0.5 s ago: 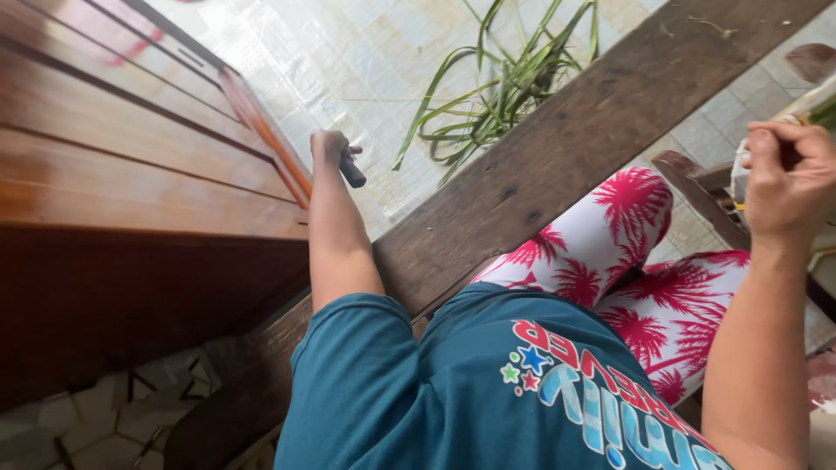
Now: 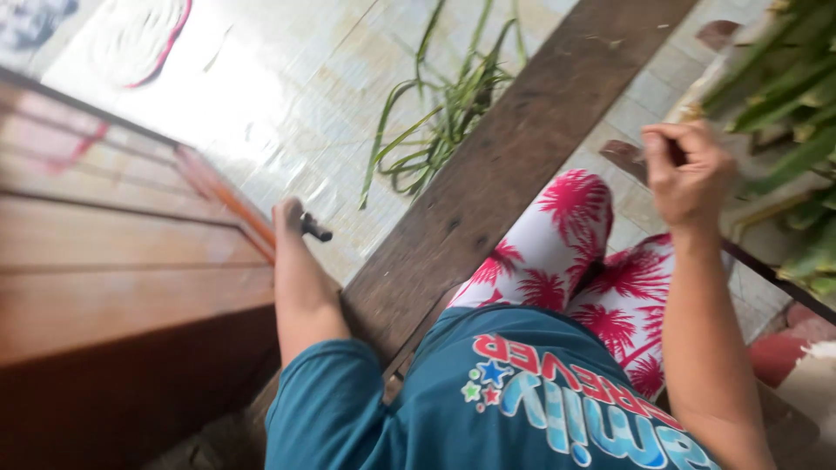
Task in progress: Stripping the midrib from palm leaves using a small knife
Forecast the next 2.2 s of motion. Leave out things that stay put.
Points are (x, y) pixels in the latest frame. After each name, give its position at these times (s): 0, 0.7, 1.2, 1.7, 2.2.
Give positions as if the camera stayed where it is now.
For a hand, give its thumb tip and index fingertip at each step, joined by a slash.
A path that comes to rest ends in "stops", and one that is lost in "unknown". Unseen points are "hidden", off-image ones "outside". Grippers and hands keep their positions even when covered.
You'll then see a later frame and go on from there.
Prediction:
small wooden-handled knife: (312, 226) (531, 36) (583, 73) (586, 69) (592, 65)
left hand: (302, 210)/(307, 213) outside (617, 29)/(637, 31) (619, 26)/(636, 30) (627, 17)/(641, 23)
right hand: (652, 130)/(646, 130) outside outside outside outside

